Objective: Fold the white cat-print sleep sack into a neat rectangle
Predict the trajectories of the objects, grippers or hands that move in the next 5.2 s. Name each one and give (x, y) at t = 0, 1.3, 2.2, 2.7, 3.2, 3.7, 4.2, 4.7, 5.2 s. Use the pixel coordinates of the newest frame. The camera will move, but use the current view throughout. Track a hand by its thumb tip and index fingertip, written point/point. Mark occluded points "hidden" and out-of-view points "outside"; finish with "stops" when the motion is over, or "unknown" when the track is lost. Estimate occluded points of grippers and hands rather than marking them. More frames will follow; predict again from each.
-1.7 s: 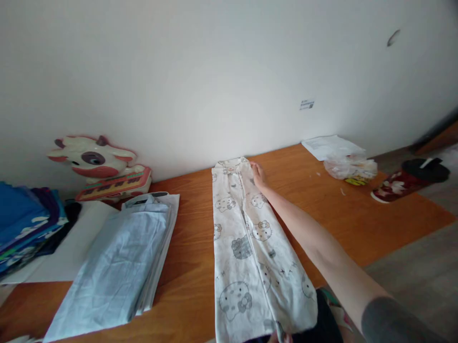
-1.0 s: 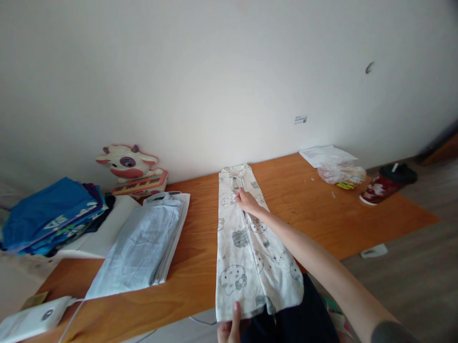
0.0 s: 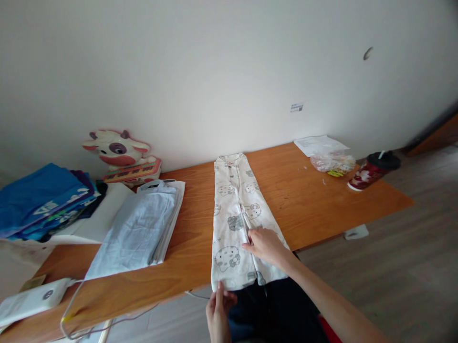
white cat-print sleep sack: (242, 219) (243, 220) (243, 220) (244, 223) (245, 228) (245, 227) (245, 229) (253, 255) (246, 220)
left hand: (224, 283)/(226, 290) (219, 286)/(222, 285) (218, 282)/(222, 284) (218, 284)/(220, 288) (218, 296)/(216, 285) (221, 291)/(222, 280) (217, 295)/(219, 284) (218, 325)/(226, 306) (204, 207)/(205, 208)
right hand: (244, 246)/(249, 243) (252, 275)/(257, 291) (289, 262)/(283, 260) (289, 265)/(284, 266) (296, 277)/(291, 261) (300, 279)/(287, 260) (298, 271)/(293, 271) (323, 288)/(314, 276) (279, 187)/(279, 186)

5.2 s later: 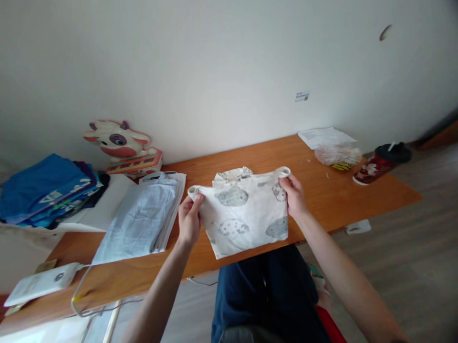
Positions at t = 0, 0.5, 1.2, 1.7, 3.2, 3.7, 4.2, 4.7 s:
white cat-print sleep sack: (245, 212) (238, 201) (237, 198) stops
left hand: (202, 198)/(204, 199) (213, 174)/(214, 175) (212, 178)/(203, 172) (214, 181)/(216, 175) (220, 177)/(221, 171) (231, 184)/(231, 173) stops
right hand: (279, 179)/(279, 178) (250, 170)/(249, 166) (254, 169)/(254, 163) (253, 167)/(250, 166) (245, 174)/(243, 167) (236, 180)/(233, 171) stops

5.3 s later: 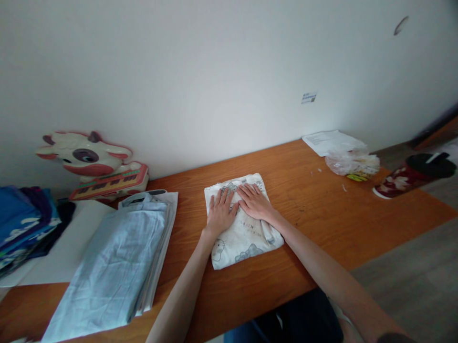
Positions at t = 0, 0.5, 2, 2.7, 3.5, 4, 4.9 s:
white cat-print sleep sack: (241, 220) (241, 220) (241, 220) (242, 218) (243, 218) (248, 223) (252, 222)
left hand: (237, 204)/(234, 192) (234, 204)/(234, 192) (234, 204)/(233, 191) (209, 206)/(213, 206) (224, 259)/(217, 252) (222, 258)/(219, 258) (235, 254)/(231, 240)
right hand: (240, 202)/(236, 190) (240, 202)/(236, 189) (240, 202)/(235, 190) (277, 210)/(277, 217) (279, 248)/(275, 234) (288, 252)/(288, 245) (279, 240)/(271, 222)

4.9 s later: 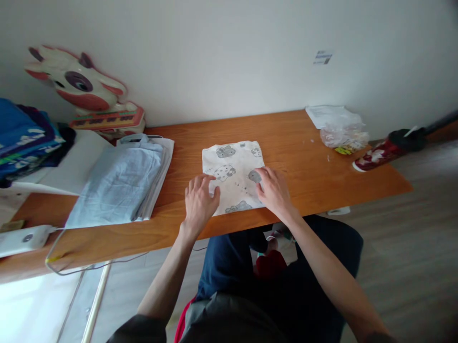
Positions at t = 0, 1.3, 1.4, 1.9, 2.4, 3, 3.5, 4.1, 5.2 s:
left hand: (219, 188)/(217, 179) (240, 183)/(237, 168) (239, 178)/(237, 163) (239, 185)/(239, 171) stops
right hand: (257, 184)/(254, 170) (243, 184)/(241, 166) (242, 178)/(241, 161) (243, 185)/(239, 170) (244, 185)/(242, 169) stops

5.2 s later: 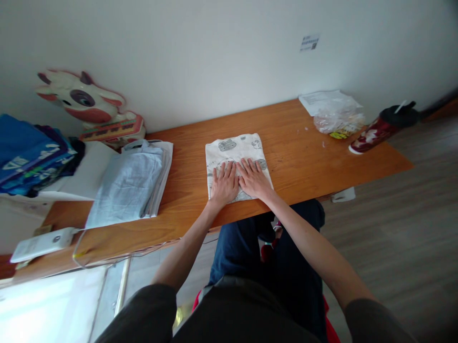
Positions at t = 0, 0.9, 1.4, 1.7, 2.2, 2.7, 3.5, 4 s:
white cat-print sleep sack: (238, 168) (238, 168) (238, 168) (238, 168) (238, 168) (239, 166) (245, 179) (251, 188)
left hand: (237, 178)/(236, 164) (237, 180)/(237, 165) (238, 178)/(230, 164) (231, 170)/(223, 158) (231, 155)/(224, 145) (232, 151)/(225, 141) (240, 164)/(234, 151) (250, 170)/(250, 156)

